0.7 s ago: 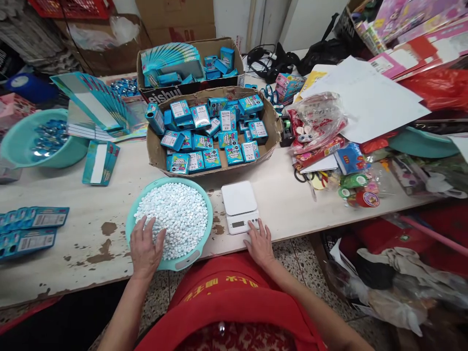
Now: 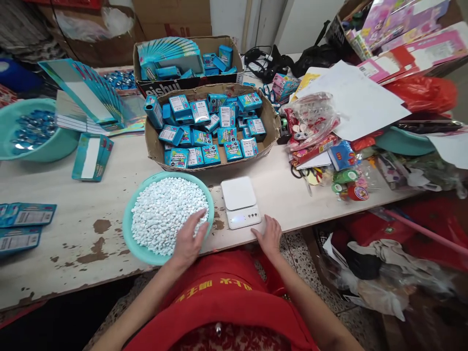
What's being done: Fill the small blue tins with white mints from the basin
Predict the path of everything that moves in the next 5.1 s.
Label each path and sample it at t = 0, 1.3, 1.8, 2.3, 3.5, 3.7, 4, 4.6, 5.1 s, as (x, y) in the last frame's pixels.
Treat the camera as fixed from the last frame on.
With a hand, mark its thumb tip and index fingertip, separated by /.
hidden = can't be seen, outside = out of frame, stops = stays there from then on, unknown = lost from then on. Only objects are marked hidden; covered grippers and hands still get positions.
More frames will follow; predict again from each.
small blue mint tin: (249, 148) (248, 152) (238, 135) (225, 198) (173, 210) (173, 210) (174, 209) (168, 211) (175, 207)
left hand: (206, 223)/(207, 209) (177, 205)/(174, 201) (169, 200)/(174, 200) (145, 194)/(151, 193) (136, 185)/(143, 195) (136, 186)/(142, 193) (140, 184)/(147, 196) (137, 187)/(144, 193) (103, 191)/(118, 189)
right hand: (255, 226)/(266, 215) (233, 135)/(241, 134) (233, 141)/(241, 133) (224, 192)/(232, 185) (165, 217)/(170, 205) (164, 216)/(170, 205) (165, 215)/(171, 205) (160, 218)/(166, 206) (166, 216)/(176, 201)

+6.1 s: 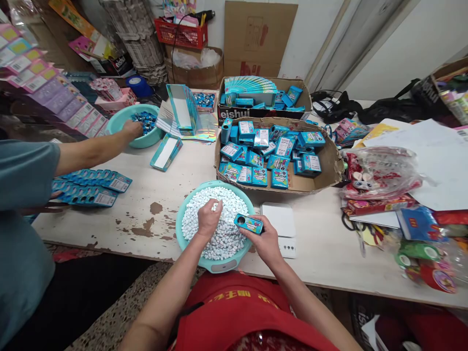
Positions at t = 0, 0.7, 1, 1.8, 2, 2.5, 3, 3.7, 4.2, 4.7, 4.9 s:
small blue mint tin: (249, 224) (230, 217) (228, 215) (230, 214) (229, 217) (234, 217) (259, 228) (236, 227) (242, 229) (287, 216) (283, 216)
left hand: (221, 200)/(220, 206) (213, 190)/(215, 199) (213, 186)/(215, 196) (212, 183)/(216, 190) (212, 185)/(216, 189) (209, 187)/(216, 187) (234, 211)/(230, 206) (217, 193)/(218, 201) (213, 188)/(215, 203) (232, 169)/(230, 163) (239, 158)/(233, 144)
right hand: (241, 228)/(249, 219) (221, 221)/(228, 212) (219, 220)/(225, 211) (219, 219)/(227, 210) (219, 220)/(228, 211) (227, 224)/(235, 213) (252, 232)/(258, 223) (229, 230)/(235, 222) (234, 231)/(242, 220) (282, 214)/(288, 212) (281, 215)/(287, 211)

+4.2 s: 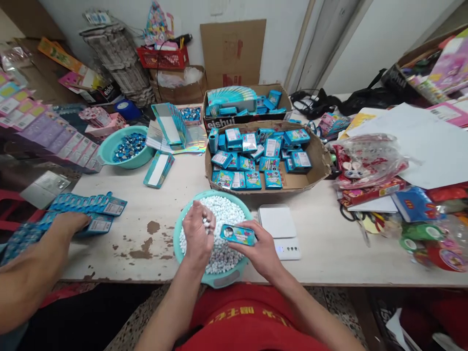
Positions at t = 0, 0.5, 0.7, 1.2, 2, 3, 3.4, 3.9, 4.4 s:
small blue mint tin: (238, 235) (284, 216) stops
small blue mint tin: (221, 158) (221, 158) (222, 158) (237, 180) (339, 263) (250, 240) (231, 234) (233, 228) (238, 228)
left hand: (202, 198)/(207, 213) (223, 176)/(221, 171) (230, 164)/(223, 152) (231, 185)/(231, 183) (219, 217)/(211, 208) (207, 207)/(207, 209) (212, 204)/(213, 210) (215, 197)/(218, 204) (222, 195)/(223, 204)
right hand: (230, 239)/(236, 226) (278, 214)/(285, 212) (278, 216)/(284, 211) (263, 215)/(269, 202) (373, 261)/(335, 236) (246, 236)/(248, 224) (225, 236)/(228, 226) (226, 233)/(229, 223) (230, 231)/(233, 221)

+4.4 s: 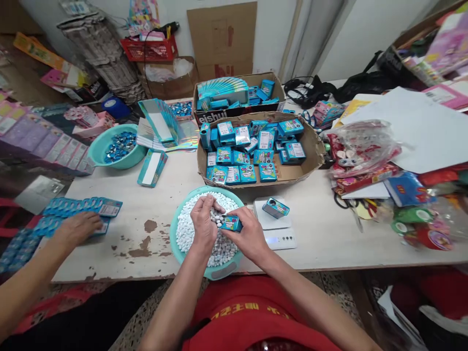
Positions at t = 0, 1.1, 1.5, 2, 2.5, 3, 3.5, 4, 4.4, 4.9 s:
small blue mint tin: (231, 223) (235, 226) (245, 228) (228, 228) (217, 221) (220, 218) (221, 220) (224, 221) (226, 221) (236, 227)
left hand: (213, 192)/(215, 200) (212, 190)/(217, 191) (229, 213)/(225, 210) (207, 197)/(206, 204) (202, 193)/(201, 201) (207, 188)/(205, 196) (213, 191)/(210, 194) (217, 189)/(210, 192) (219, 194)/(215, 197) (215, 194)/(212, 196)
right hand: (224, 227)/(226, 216) (227, 229)/(236, 218) (238, 231)/(247, 222) (223, 231)/(229, 221) (211, 223)/(214, 212) (211, 224)/(217, 211) (212, 224)/(219, 213) (215, 227)/(225, 215) (218, 227)/(226, 215) (227, 233)/(237, 219)

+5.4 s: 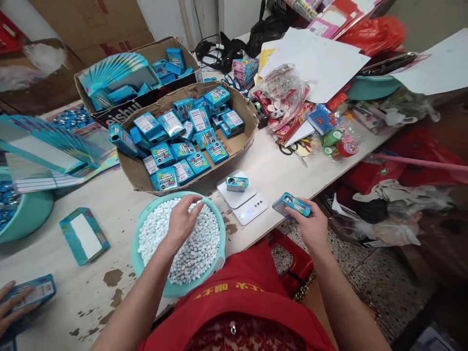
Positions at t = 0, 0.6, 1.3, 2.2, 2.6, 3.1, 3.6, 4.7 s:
small blue mint tin: (237, 183) (237, 183) (191, 230) (240, 188) stops
small blue mint tin: (292, 207) (286, 192) stops
left hand: (202, 202)/(202, 200) (189, 221)/(186, 222) (139, 212)/(153, 228) (161, 234)/(163, 232) (164, 295)/(163, 308) (187, 307)/(193, 307) (202, 294)/(202, 288) (200, 301)/(209, 293)
right hand: (287, 207)/(296, 200) (254, 189)/(270, 175) (187, 239)/(187, 223) (240, 191)/(248, 182) (231, 251)/(231, 251) (223, 280)/(219, 271) (243, 308)/(232, 309) (260, 261)/(258, 257)

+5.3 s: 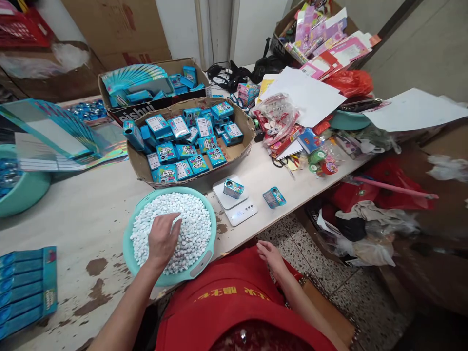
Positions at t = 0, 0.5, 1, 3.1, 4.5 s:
small blue mint tin: (233, 189) (237, 190) (108, 193) (110, 203) (110, 203)
teal basin of white mints: (170, 234) (170, 234) (170, 234) (178, 223) (180, 218)
left hand: (182, 220)/(182, 213) (233, 193)/(239, 186) (112, 194)/(98, 192) (139, 228)/(134, 228) (164, 191)/(166, 200)
right hand: (256, 243)/(256, 243) (260, 242)/(259, 242) (224, 203)/(222, 195) (235, 195)/(240, 192) (270, 207)/(273, 206)

